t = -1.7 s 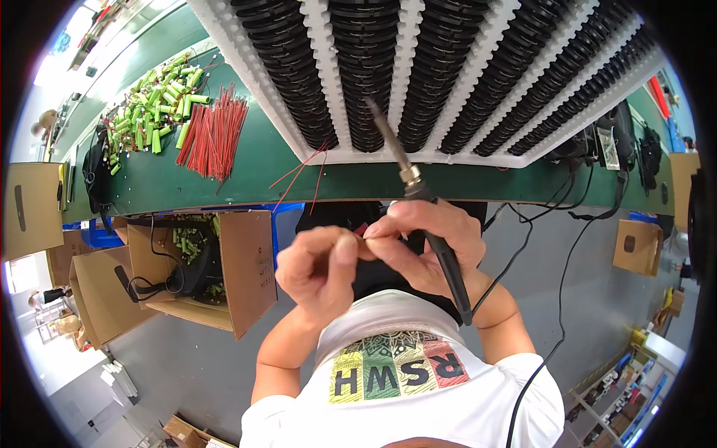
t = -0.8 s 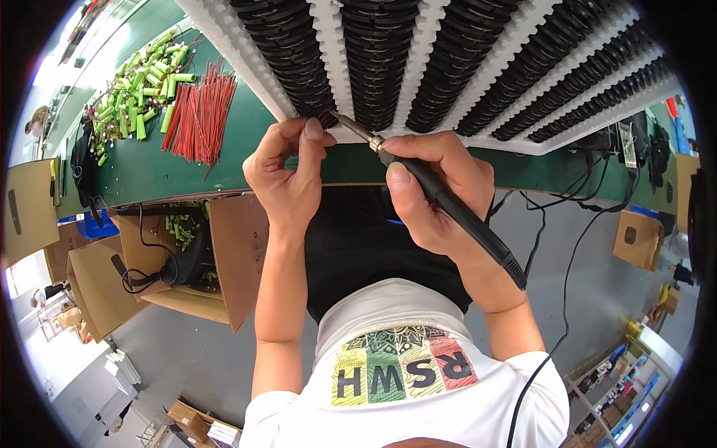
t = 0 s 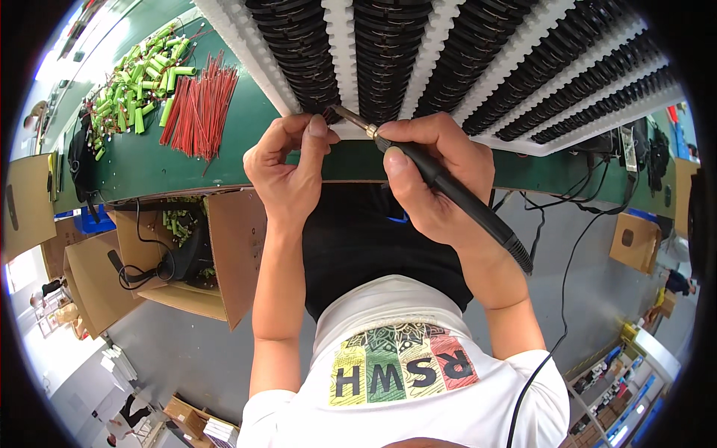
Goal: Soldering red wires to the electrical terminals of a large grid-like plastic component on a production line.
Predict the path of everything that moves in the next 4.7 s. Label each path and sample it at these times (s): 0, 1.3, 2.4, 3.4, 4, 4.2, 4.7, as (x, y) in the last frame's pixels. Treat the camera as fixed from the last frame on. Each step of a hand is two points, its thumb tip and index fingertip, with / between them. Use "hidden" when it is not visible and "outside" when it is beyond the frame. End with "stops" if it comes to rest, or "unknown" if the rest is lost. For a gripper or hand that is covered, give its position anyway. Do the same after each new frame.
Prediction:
black soldering iron: (426, 170) (438, 182) (431, 176) (447, 203) (450, 218) stops
short red wire: (322, 116) (316, 113) (324, 112) (294, 144) stops
left hand: (318, 125)/(320, 128) (317, 122)/(314, 117) (318, 122)/(316, 119) (210, 120)/(199, 117) (204, 113)/(197, 116) (209, 109)/(199, 113) (209, 99)/(205, 105)
right hand: (390, 161)/(391, 144) (400, 170)/(405, 149) (393, 162)/(391, 142) (422, 206)/(429, 180) (429, 227)/(441, 199) (424, 228)/(436, 201) unknown

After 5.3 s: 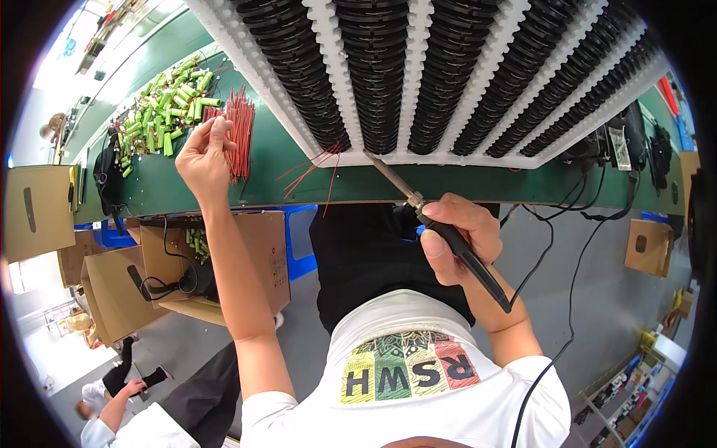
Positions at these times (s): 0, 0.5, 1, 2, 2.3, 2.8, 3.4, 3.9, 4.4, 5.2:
black soldering iron: (439, 227) (441, 214) (477, 220) (484, 232) (496, 242) (478, 228) (445, 212) (444, 202) (425, 204) (414, 184)
short red wire: (222, 119) (341, 238) (416, 251) (400, 276) (428, 281) (431, 266) (393, 251) (342, 206) (320, 140) (320, 141)
left hand: (224, 123)/(221, 119) (335, 247)/(335, 248) (321, 153)/(320, 141) (332, 146)/(333, 149) (311, 146)/(316, 141) (378, 248)/(385, 217) (396, 268)/(392, 258) (346, 219)/(348, 220) (323, 153)/(325, 152) (325, 155)/(327, 153)
right hand: (420, 234)/(426, 210) (395, 251)/(395, 232) (413, 256)/(438, 242) (430, 252)/(471, 241) (436, 266)/(475, 258) (420, 264)/(443, 253) (396, 263)/(410, 226) (401, 251)/(419, 207) (407, 207)/(406, 187) (385, 180)/(387, 163)

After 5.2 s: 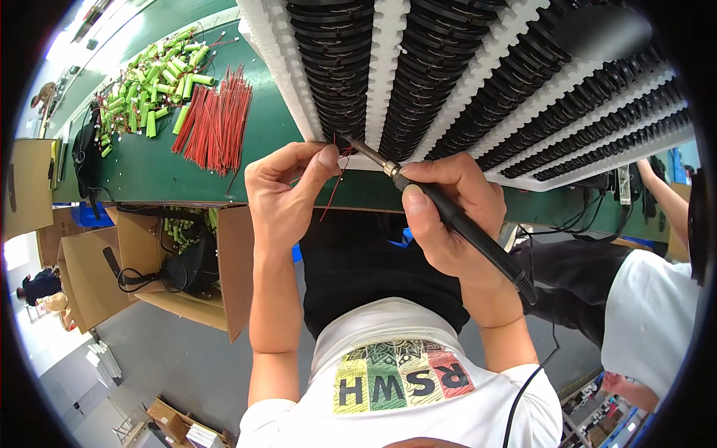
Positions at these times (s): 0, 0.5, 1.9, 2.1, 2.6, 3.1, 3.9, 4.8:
black soldering iron: (437, 205) (452, 207) (452, 203) (453, 203) (461, 212) (449, 240) (448, 235) (462, 221)
short red wire: (335, 142) hidden (345, 145) (345, 145) (346, 147) (312, 189) stops
short red wire: hidden hidden hidden hidden hidden hidden (222, 156) (388, 274)
right hand: (404, 196)/(410, 178) (421, 204)/(427, 182) (414, 191)/(416, 175) (417, 194)/(422, 177) (431, 209)/(440, 185) (434, 252)/(445, 224) (419, 259)/(426, 237) (397, 277)/(426, 243)

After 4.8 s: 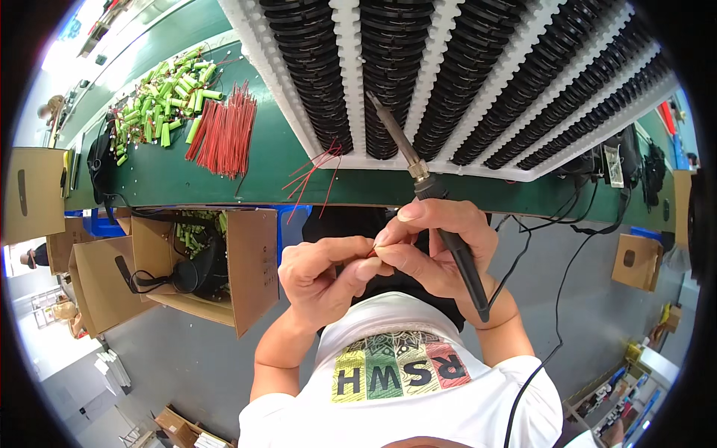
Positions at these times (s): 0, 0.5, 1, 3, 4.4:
black soldering iron: (432, 199) (425, 210) (414, 196) (415, 190) (427, 193)
short red wire: (372, 252) (321, 153) (324, 142) (326, 139) (331, 142)
left hand: (378, 267)/(372, 259) (311, 158)/(311, 157) (319, 150)/(319, 147) (320, 149)/(318, 149) (317, 154)/(317, 147)
right hand: (381, 255)/(397, 216) (408, 221)/(413, 186) (388, 193)/(387, 173) (383, 184)/(382, 165) (396, 188)/(398, 171)

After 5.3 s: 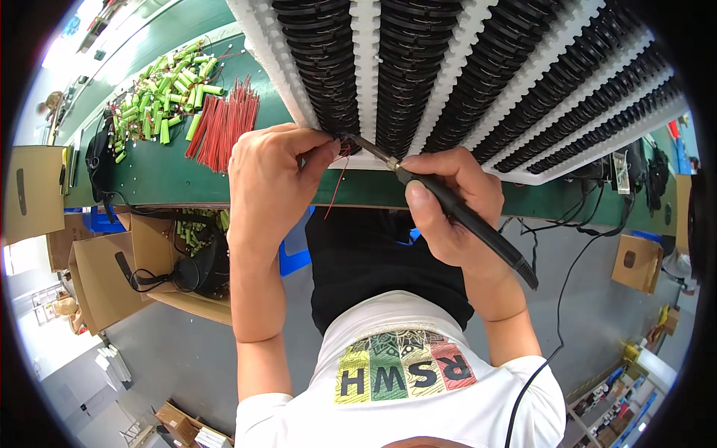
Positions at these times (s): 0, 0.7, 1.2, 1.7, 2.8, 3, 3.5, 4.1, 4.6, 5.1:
black soldering iron: (444, 198) (456, 210) (447, 228) (452, 227) (448, 222) (451, 216) (458, 214) (443, 196) (446, 196) (458, 201)
short red wire: (339, 142) (318, 169) (318, 169) (318, 169) hidden hidden hidden hidden hidden hidden
short red wire: hidden hidden hidden (213, 132) (387, 267) (391, 265) (333, 129) stops
left hand: (325, 152)/(323, 146) (296, 165)/(295, 152) (235, 138)/(226, 142) (214, 136)/(213, 137) (390, 268)/(381, 264) (388, 263)/(379, 261) (328, 141)/(327, 142) stops
right hand: (409, 191)/(411, 171) (437, 217)/(445, 189) (430, 243)/(440, 212) (431, 243)/(439, 213) (392, 277)/(417, 231) (394, 272)/(421, 223) (430, 208)/(438, 179) (404, 185)/(411, 166) (411, 189)/(413, 167) (424, 197)/(431, 172)

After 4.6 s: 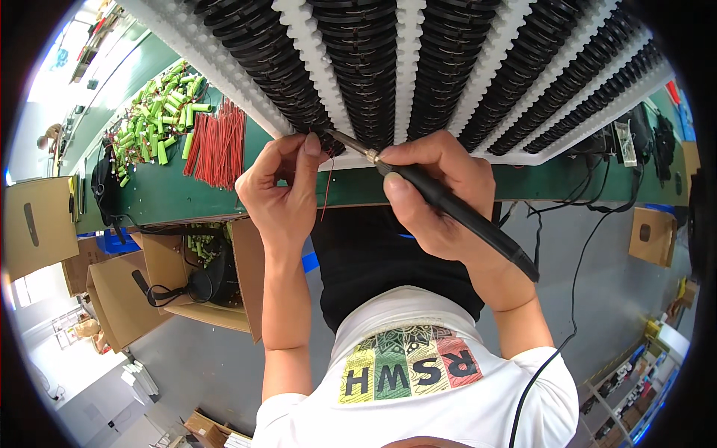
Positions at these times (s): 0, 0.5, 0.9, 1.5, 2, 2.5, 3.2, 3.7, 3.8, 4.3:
black soldering iron: (429, 189) (443, 192) (439, 198) (435, 192) (429, 185) (442, 194) (431, 223) (433, 223) (432, 223) (427, 226)
short red wire: (311, 133) (312, 133) (305, 138) (322, 137) (325, 135) (325, 134) (304, 171) stops
left hand: (312, 144)/(311, 145) (313, 145)/(310, 146) (310, 147)/(305, 149) (315, 153)/(310, 153) (316, 150)/(312, 152) (319, 148)/(311, 150) (236, 157)/(229, 156) (227, 155)/(222, 159) (226, 156)/(220, 160) (217, 162)/(213, 165)
right hand: (391, 186)/(391, 162) (407, 193)/(410, 166) (406, 198)/(410, 172) (394, 190)/(399, 169) (389, 181)/(388, 158) (402, 191)/(408, 167) (413, 233)/(417, 207) (412, 235)/(416, 211) (411, 233)/(415, 210) (406, 233)/(407, 210)

